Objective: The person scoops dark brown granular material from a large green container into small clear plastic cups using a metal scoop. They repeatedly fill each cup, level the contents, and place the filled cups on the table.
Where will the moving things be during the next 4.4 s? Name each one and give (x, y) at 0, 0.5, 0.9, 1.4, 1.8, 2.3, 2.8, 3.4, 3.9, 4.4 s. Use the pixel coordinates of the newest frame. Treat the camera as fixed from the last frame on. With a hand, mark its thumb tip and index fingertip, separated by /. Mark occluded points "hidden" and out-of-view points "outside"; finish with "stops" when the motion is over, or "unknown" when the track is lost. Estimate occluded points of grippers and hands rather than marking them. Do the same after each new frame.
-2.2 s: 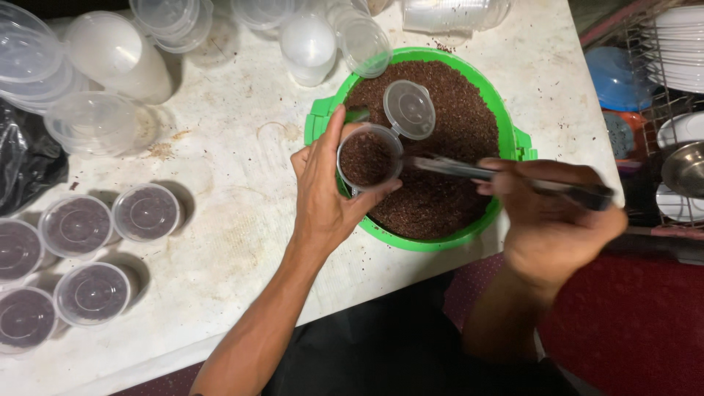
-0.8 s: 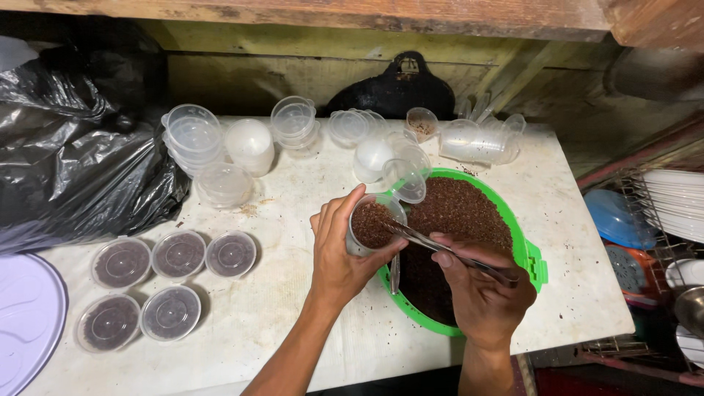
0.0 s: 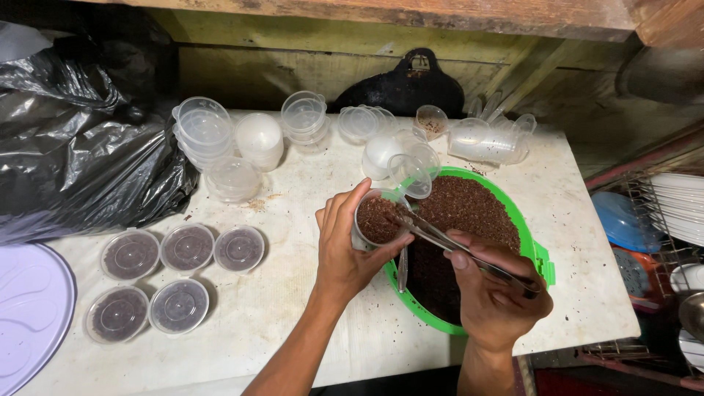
clear plastic cup with open hinged lid and brown granules: (381, 219) (385, 223) (386, 223) (383, 221) (379, 231) (379, 230) (383, 231) (385, 233) (393, 234) (407, 232)
metal tongs: (468, 253) (463, 252) (455, 256) (451, 255) (450, 253) (452, 255) (451, 258) (470, 262) (489, 260) (530, 313)
left hand: (410, 236)/(368, 181) (413, 244)/(374, 185) (411, 245)/(375, 188) (407, 243)/(362, 178) (409, 251)/(368, 186) (409, 247)/(354, 177) (411, 244)/(361, 179) (414, 247)/(365, 181) (418, 251)/(383, 202) (423, 252)/(399, 206)
right hand: (457, 253)/(472, 247) (452, 253)/(467, 245) (440, 257)/(457, 250) (442, 256)/(458, 252) (441, 255)/(456, 250) (442, 255)/(456, 251) (438, 258)/(458, 259) (466, 259)/(482, 261) (491, 257)/(507, 256) (520, 308)/(543, 312)

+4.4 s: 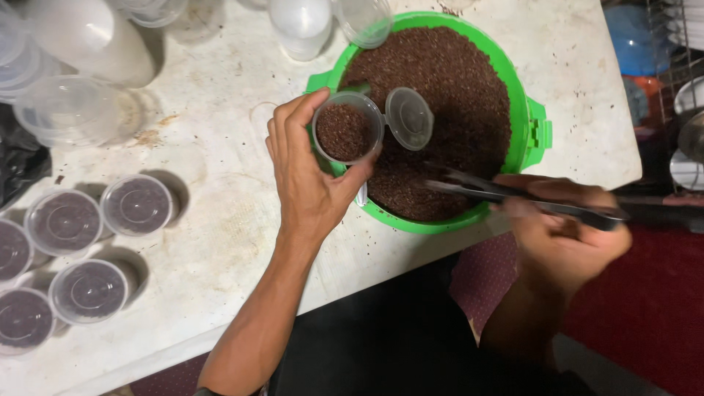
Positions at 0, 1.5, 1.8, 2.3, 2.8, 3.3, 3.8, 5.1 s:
clear plastic cup with open hinged lid and brown granules: (348, 129) (370, 147) (371, 148) (365, 144) (362, 142) (362, 146) (361, 145) (351, 127)
metal tongs: (519, 198) (471, 190) (546, 186) (481, 169) (447, 171) (441, 160) (447, 156) (503, 168)
left hand: (375, 151)/(325, 94) (401, 158)/(348, 118) (404, 163)/(348, 120) (399, 165)/(340, 108) (393, 165)/(336, 108) (395, 166)/(340, 108) (395, 165)/(342, 106) (384, 159)/(324, 85)
right hand: (506, 194)/(535, 195) (458, 185)/(467, 181) (527, 173)/(554, 171) (466, 166)/(487, 172) (428, 166)/(447, 163) (419, 161)/(440, 153) (433, 162)/(454, 152) (499, 185)/(538, 154)

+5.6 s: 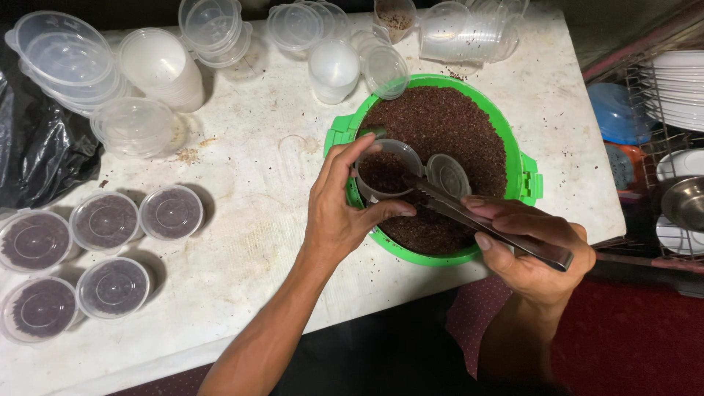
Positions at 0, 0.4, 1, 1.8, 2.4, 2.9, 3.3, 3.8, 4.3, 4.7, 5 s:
clear plastic cup with open hinged lid and brown granules: (388, 169) (385, 168) (388, 168) (368, 171) (368, 171) (371, 172) (377, 172) (386, 173) (386, 173) (393, 175) (383, 176)
metal tongs: (487, 223) (491, 231) (533, 199) (477, 217) (459, 220) (477, 217) (477, 220) (462, 206) (469, 202) (493, 209) (547, 240)
left hand: (412, 210)/(372, 137) (412, 207)/(367, 136) (412, 205)/(372, 138) (406, 190)/(346, 136) (405, 193)/(346, 135) (408, 192)/(351, 135) (405, 192)/(359, 136) (414, 196)/(369, 138) (408, 195)/(368, 141) (412, 199)/(374, 144) (410, 188)/(367, 140)
right hand: (477, 239)/(499, 222) (479, 245)/(495, 234) (539, 200)/(557, 199) (479, 219)/(505, 213) (451, 229)/(477, 219) (481, 226)/(505, 215) (473, 217)/(485, 218) (449, 212)/(475, 208) (460, 197)/(477, 197) (484, 204)/(530, 217) (530, 228)/(559, 228)

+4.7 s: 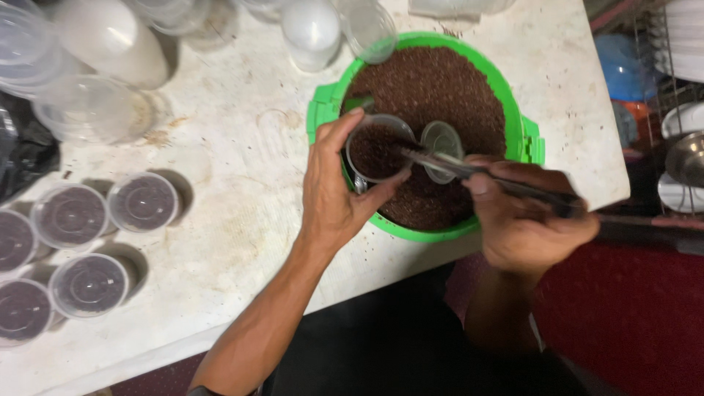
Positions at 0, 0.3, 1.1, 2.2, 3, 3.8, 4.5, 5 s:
clear plastic cup with open hinged lid and brown granules: (381, 148) (370, 150) (364, 141) (350, 138) (367, 155) (360, 153) stops
metal tongs: (491, 181) (550, 212) (449, 188) (495, 191) (455, 178) (464, 173) (469, 170) (469, 178)
left hand: (403, 174)/(357, 115) (401, 162)/(350, 110) (397, 152)/(341, 107) (384, 149)/(324, 103) (397, 170)/(342, 109) (395, 164)/(329, 101) stops
right hand: (481, 176)/(533, 189) (532, 199)/(563, 198) (434, 187)/(437, 179) (488, 185)/(499, 185) (440, 178)/(459, 174) (447, 181)/(472, 169) (472, 173)/(491, 165) (467, 187)/(491, 176)

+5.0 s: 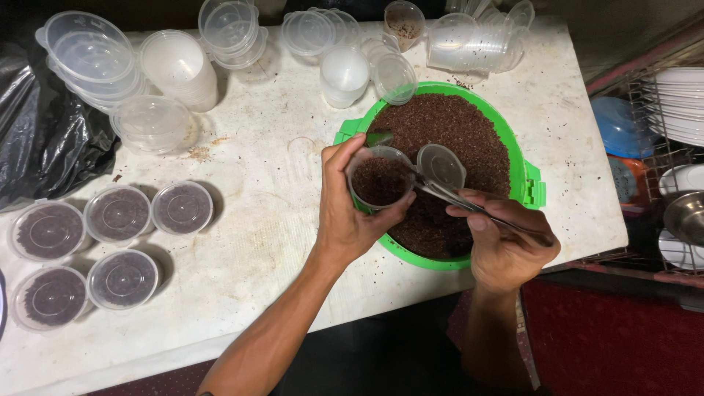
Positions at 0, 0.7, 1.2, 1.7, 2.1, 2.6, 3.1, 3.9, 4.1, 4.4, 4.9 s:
clear plastic cup with open hinged lid and brown granules: (381, 178) (378, 175) (379, 175) (385, 177) (390, 181) (397, 181) (398, 179) (378, 171) (378, 170) (376, 169) (393, 172)
metal tongs: (477, 209) (470, 207) (478, 208) (483, 209) (486, 202) (468, 200) (472, 209) (451, 222) (450, 219) (461, 217) (521, 206)
left hand: (414, 195)/(361, 133) (409, 194)/(355, 133) (405, 196)/(356, 134) (412, 197)/(364, 139) (417, 203)/(372, 145) (418, 206)/(376, 145) (417, 205)/(376, 145) (405, 180)/(358, 136) (406, 180)/(358, 136) (404, 179)/(358, 135) (416, 198)/(374, 139)
right hand: (475, 217)/(497, 209) (468, 221)/(492, 209) (488, 222)/(505, 211) (486, 204)/(495, 206) (491, 198)/(503, 198) (463, 194)/(475, 194) (474, 205)/(486, 200) (437, 225)/(442, 214) (437, 218)/(441, 211) (452, 217)/(458, 208) (511, 199)/(527, 195)

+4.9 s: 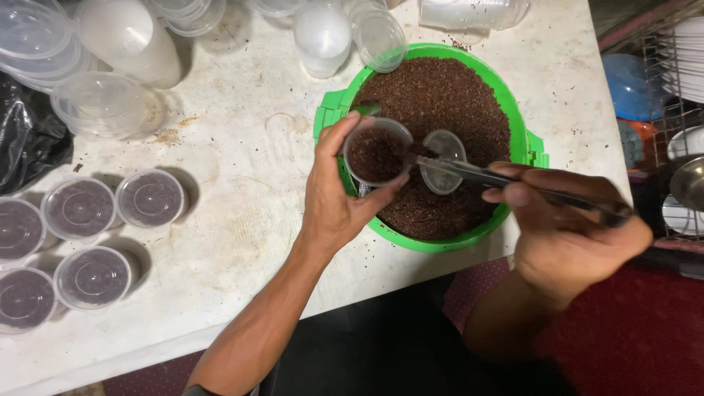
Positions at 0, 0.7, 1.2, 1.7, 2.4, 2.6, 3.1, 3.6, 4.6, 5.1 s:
clear plastic cup with open hinged lid and brown granules: (377, 152) (383, 159) (381, 156) (375, 165) (376, 167) (375, 170) (365, 199) (347, 202) (338, 210) (339, 205)
metal tongs: (519, 187) (474, 192) (489, 200) (453, 184) (451, 190) (484, 207) (448, 220) (445, 236) (409, 221) (411, 234)
left hand: (403, 180)/(353, 115) (405, 185)/(364, 123) (405, 182)/(359, 119) (390, 186)/(358, 120) (401, 188)/(370, 130) (398, 200)/(364, 122) (391, 216)/(358, 161) (373, 221)/(339, 164) (371, 217)/(329, 168) (360, 225)/(329, 166)
right hand: (508, 179)/(526, 175) (463, 183)/(476, 189) (477, 190)/(492, 193) (444, 181)/(458, 173) (443, 189)/(459, 183) (482, 204)/(500, 198) (439, 221)/(456, 216) (436, 235)/(451, 230) (398, 223)/(407, 217) (397, 232)/(408, 230)

